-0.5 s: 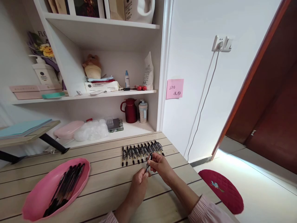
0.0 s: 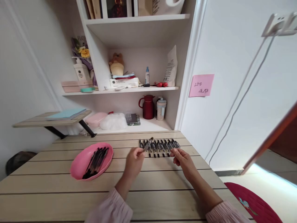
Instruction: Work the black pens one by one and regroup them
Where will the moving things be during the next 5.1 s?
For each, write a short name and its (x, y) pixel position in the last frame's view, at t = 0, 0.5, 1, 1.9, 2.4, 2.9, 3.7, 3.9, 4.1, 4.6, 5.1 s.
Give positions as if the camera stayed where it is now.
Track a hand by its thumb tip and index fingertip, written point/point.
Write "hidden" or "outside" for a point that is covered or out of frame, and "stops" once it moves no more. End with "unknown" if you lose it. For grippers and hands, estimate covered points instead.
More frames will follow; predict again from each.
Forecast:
black gel pen: (146, 147) (97, 154) hidden hidden hidden hidden hidden hidden hidden hidden hidden
black gel pen: hidden hidden (179, 149) (145, 158) (151, 155) (160, 160) stops
left hand: (141, 153)/(142, 154) (101, 154)/(100, 157) (148, 167)/(152, 166) (148, 155)/(149, 158) (152, 158)/(154, 164) (159, 165)/(160, 171) stops
right hand: (174, 149)/(171, 152) (182, 147)/(180, 150) (181, 152)/(181, 154) (173, 147)/(174, 149) (181, 149)/(180, 147) (169, 147)/(169, 147) (164, 151)/(163, 151) (164, 152)/(164, 155) stops

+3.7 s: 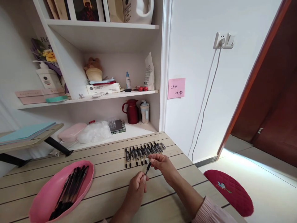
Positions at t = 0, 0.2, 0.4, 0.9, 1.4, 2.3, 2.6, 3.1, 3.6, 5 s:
clear and black pen cap: (163, 146) (163, 146) (163, 146) (163, 146) (163, 146) (163, 146) (163, 146) (168, 144) (158, 153) (152, 168)
left hand: (147, 177)/(148, 182) (147, 177)/(149, 182) (148, 177)/(149, 182) (147, 177)/(148, 181) (147, 176)/(148, 182) (147, 177)/(148, 182) (146, 175)/(148, 181) (146, 176)/(148, 181) (147, 177)/(148, 183) (148, 178)/(150, 175)
right hand: (150, 160)/(149, 159) (150, 160)/(151, 163) (151, 159)/(151, 162) (151, 161)/(152, 162) (152, 160)/(151, 162) (152, 161)/(152, 162) (163, 143)/(163, 143) (167, 147)/(168, 147) (156, 153)/(155, 151) (153, 161)/(149, 160)

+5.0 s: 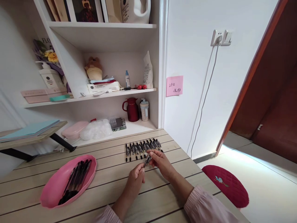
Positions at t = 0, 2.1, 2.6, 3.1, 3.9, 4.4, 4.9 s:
black gel pen: hidden hidden (160, 147) (157, 139) (136, 161) (143, 161) (148, 161)
right hand: (150, 154)/(148, 154) (157, 148)/(153, 150) (162, 149)/(162, 150) (162, 146)/(162, 149) (162, 145)/(162, 144) (163, 149)/(161, 148) (153, 148)/(153, 148)

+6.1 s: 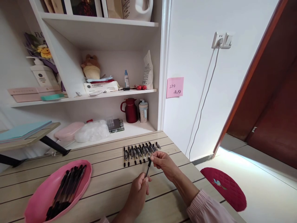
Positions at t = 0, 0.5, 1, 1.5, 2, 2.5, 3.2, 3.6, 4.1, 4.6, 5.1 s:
right hand: (151, 158)/(152, 159) (152, 158)/(152, 159) (152, 159)/(151, 159) (152, 159)/(153, 160) (152, 159)/(152, 160) (152, 158)/(151, 157) (151, 159)/(152, 161) (151, 161)/(150, 160) (151, 159)/(152, 160) (161, 143)/(161, 145) (160, 145)/(161, 146)

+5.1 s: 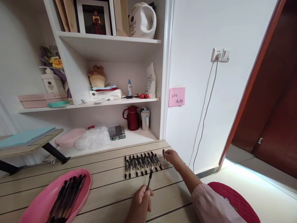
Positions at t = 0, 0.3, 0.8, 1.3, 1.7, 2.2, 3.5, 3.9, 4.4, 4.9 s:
black gel pen: (150, 179) (151, 180) (153, 179) (152, 182) (151, 183) (121, 165) (81, 187) stops
black gel pen: hidden hidden hidden hidden hidden (159, 165) (159, 163) (152, 159) (134, 178) (146, 178)
clear and black pen cap: (164, 154) (163, 159) (161, 164) (157, 171) (156, 174) (126, 159) hidden hidden hidden hidden
left hand: (151, 190)/(153, 196) (151, 192)/(154, 198) (153, 192)/(155, 197) (153, 193)/(155, 199) (152, 193)/(154, 198) (115, 177)/(117, 174) (147, 195)/(150, 198) (145, 178)/(145, 176) (136, 177)/(138, 177) (147, 184)/(149, 184)
right hand: (163, 156)/(164, 157) (162, 159)/(162, 155) (156, 167)/(156, 164) (152, 175)/(152, 174) (151, 177)/(152, 177) (158, 184)/(165, 194) (162, 169)/(162, 167) (157, 170)/(157, 173) (163, 161)/(164, 163) (164, 169)/(163, 169)

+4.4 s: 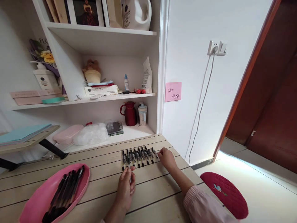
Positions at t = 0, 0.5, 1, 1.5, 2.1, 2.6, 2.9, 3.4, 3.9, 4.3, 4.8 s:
black gel pen: (129, 170) (141, 170) (145, 170) stops
left hand: (132, 169)/(134, 169) (142, 176)/(145, 176) (145, 178)/(148, 178) stops
right hand: (159, 154)/(159, 156) (160, 162)/(158, 161) (151, 159)/(151, 159) (148, 164)/(148, 163) (148, 164)/(149, 165) (148, 163)/(148, 165) (148, 163)/(148, 165) (149, 163)/(150, 166) (149, 165)/(148, 166) (148, 165)/(150, 168) (155, 150)/(155, 148)

